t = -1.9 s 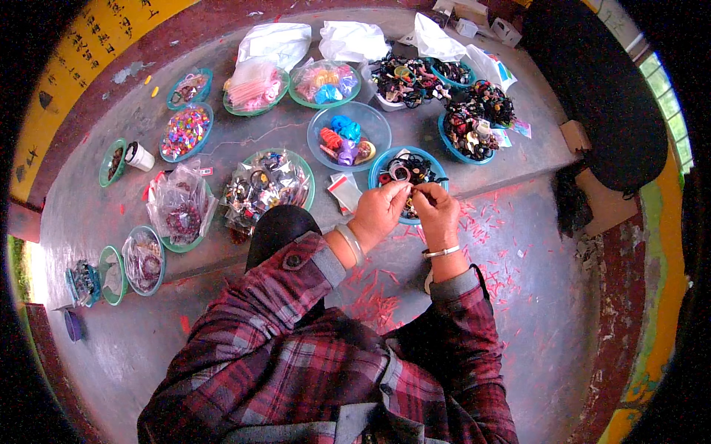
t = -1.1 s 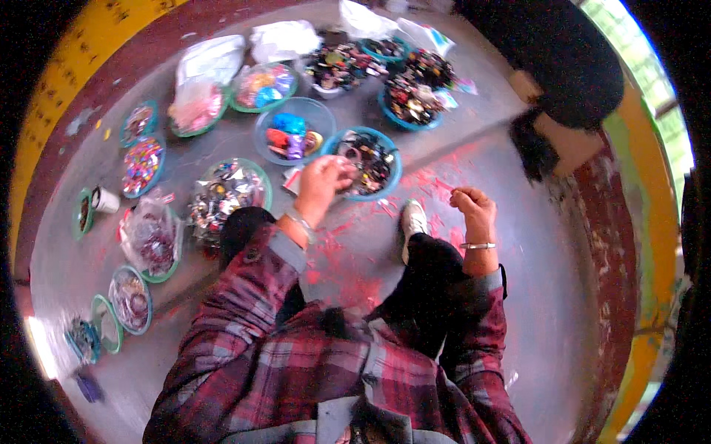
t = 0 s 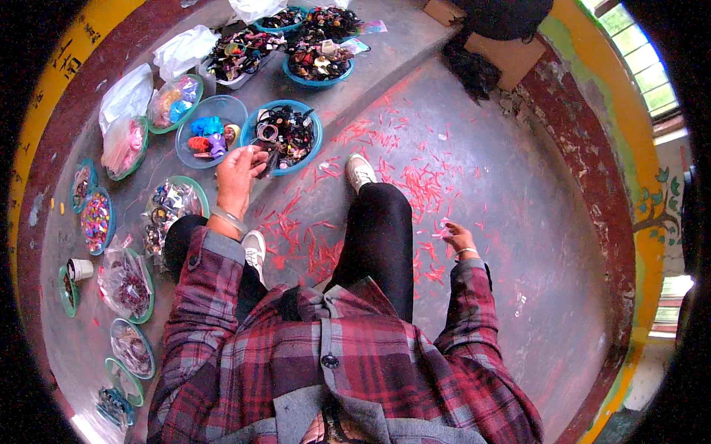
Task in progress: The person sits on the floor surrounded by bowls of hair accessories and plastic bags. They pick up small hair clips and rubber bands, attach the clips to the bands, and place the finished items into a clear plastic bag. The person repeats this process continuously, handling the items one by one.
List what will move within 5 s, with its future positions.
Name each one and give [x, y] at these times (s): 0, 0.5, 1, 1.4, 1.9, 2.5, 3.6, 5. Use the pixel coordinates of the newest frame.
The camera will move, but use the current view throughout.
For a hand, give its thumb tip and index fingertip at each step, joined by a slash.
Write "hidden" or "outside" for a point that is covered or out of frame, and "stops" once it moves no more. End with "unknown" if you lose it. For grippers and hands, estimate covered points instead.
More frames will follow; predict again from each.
left hand: [249, 148]/[258, 148] [252, 147]/[261, 147] [253, 149]/[262, 150] [256, 148]/[265, 149] [252, 145]/[265, 145] [241, 141]/[254, 136] [262, 147]/[272, 143] [257, 145]/[269, 145]
right hand: [447, 233]/[446, 224] [459, 231]/[455, 223] [463, 239]/[456, 239] [467, 220]/[464, 216] [357, 145]/[355, 128] [280, 143]/[279, 141] [292, 142]/[286, 137] [291, 132]/[286, 125]

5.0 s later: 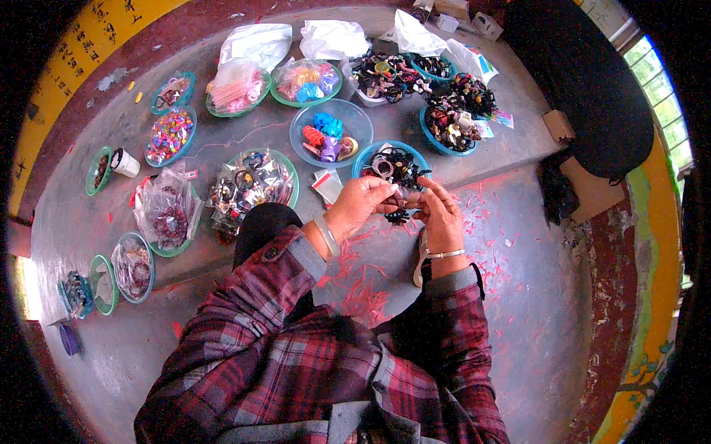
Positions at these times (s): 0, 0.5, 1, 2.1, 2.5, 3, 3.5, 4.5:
left hand: [392, 187]/[400, 192] [401, 196]/[403, 200] [397, 190]/[404, 197] [398, 196]/[405, 203] [403, 206]/[401, 208] [399, 196]/[407, 195] [392, 185]/[399, 193] [397, 195]/[401, 198]
right hand: [425, 194]/[422, 183] [408, 202]/[410, 200] [418, 199]/[417, 195] [420, 206]/[422, 205] [415, 210]/[415, 206] [423, 203]/[420, 203] [422, 197]/[413, 198] [421, 197]/[420, 192]

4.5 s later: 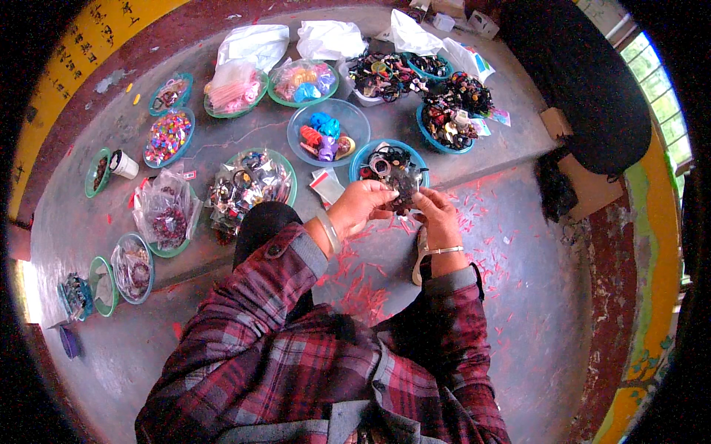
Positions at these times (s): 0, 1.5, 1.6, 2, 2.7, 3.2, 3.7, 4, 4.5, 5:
small clear bag with black flower hair tie: [403, 193] [419, 197] [418, 198] [410, 207] [229, 167] [228, 188] [244, 182] hidden hidden hidden
left hand: [394, 193]/[398, 196] [402, 203]/[403, 203] [402, 202]/[403, 201] [402, 196]/[406, 199] [213, 170]/[217, 167] [217, 188]/[221, 191] [227, 180]/[225, 177] [216, 166]/[213, 164] [359, 172]/[359, 180] [339, 201]/[341, 208]
right hand: [418, 195]/[416, 190] [447, 190]/[440, 188] [447, 190]/[439, 188] [432, 192]/[424, 193] [441, 187]/[432, 192] [431, 190]/[422, 195] [429, 191]/[420, 196] [425, 190]/[416, 195] [426, 190]/[416, 195] [422, 192]/[410, 199]

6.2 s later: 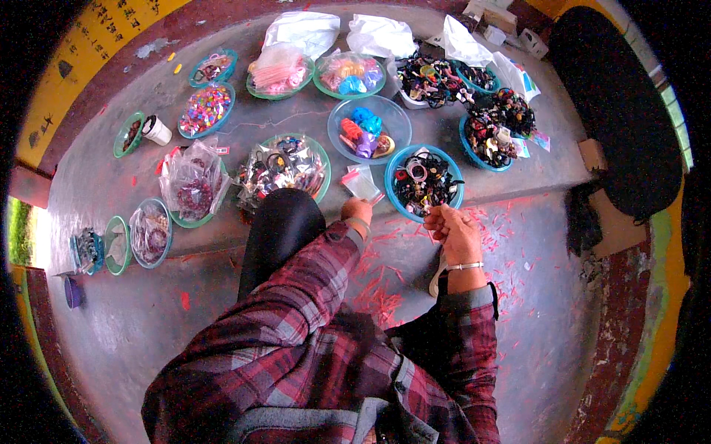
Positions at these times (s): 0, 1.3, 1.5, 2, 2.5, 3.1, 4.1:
small clear bag with red seal strip: [360, 183] [362, 181] [370, 180] [373, 190] [470, 191] [494, 201] [474, 196]
left hand: [365, 202]/[365, 207] [368, 191]/[371, 193] [371, 189]/[375, 190] [373, 186]/[378, 184] [431, 181]/[435, 185] [438, 195]/[438, 200] [433, 192]/[432, 198]
right hand: [449, 207]/[436, 213] [448, 209]/[436, 215] [449, 209]/[436, 215] [448, 210]/[436, 216] [466, 201]/[447, 196] [448, 209]/[442, 209] [444, 206]/[443, 210]

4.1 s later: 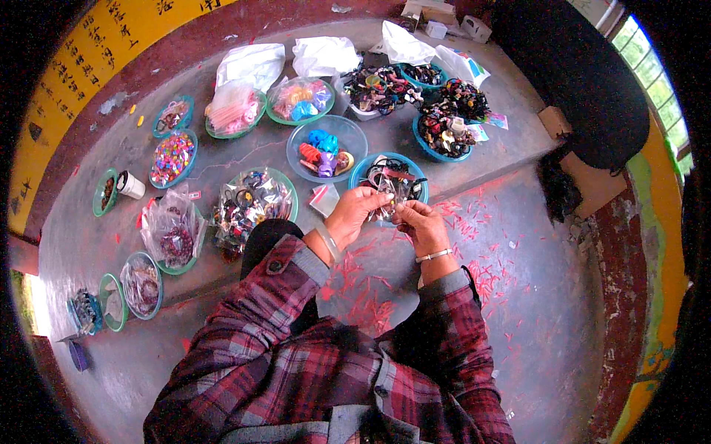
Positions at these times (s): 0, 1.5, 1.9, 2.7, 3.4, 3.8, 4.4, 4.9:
small clear bag with red seal strip: [391, 194] [408, 193] [409, 187] [402, 192] [398, 193] [399, 192] [387, 204] [389, 202]
left hand: [386, 195]/[387, 201] [402, 223]/[400, 192] [395, 196]/[390, 183] [393, 202]/[392, 203] [390, 196]/[397, 201] [389, 194]/[397, 200] [384, 191]/[395, 189] [391, 197]/[401, 191]
right hand: [401, 205]/[401, 209] [407, 201]/[399, 199] [413, 201]/[404, 204] [407, 202]/[405, 208] [406, 204]/[401, 207] [420, 201]/[419, 192] [406, 213]/[396, 198] [407, 211]/[400, 190]

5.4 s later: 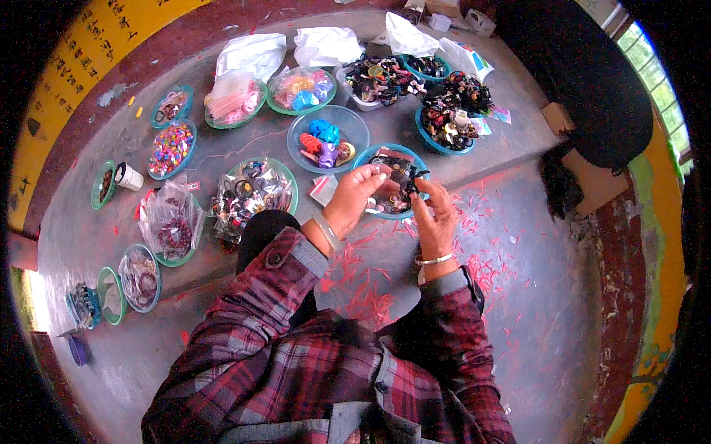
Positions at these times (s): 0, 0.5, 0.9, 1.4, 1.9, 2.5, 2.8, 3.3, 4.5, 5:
small clear bag with red seal strip: [392, 178] [401, 182] [397, 181] [399, 184] [403, 191] [401, 205] [398, 209] [397, 216] stops
left hand: [384, 175]/[393, 172] [391, 183]/[394, 179] [392, 188]/[400, 192] [391, 186]/[397, 190] [394, 194]/[400, 199] [399, 203]/[407, 200] [399, 211]/[409, 202] [393, 220]/[401, 217] [393, 225]/[407, 219] [394, 226]/[404, 219]
right hand: [415, 198]/[417, 185] [410, 200]/[415, 198] [399, 203]/[408, 194] [407, 201]/[405, 200] [416, 199]/[418, 187] [407, 209]/[407, 199] [403, 213]/[403, 202] [402, 219]/[401, 215] [404, 222]/[403, 219] [401, 223]/[401, 223]

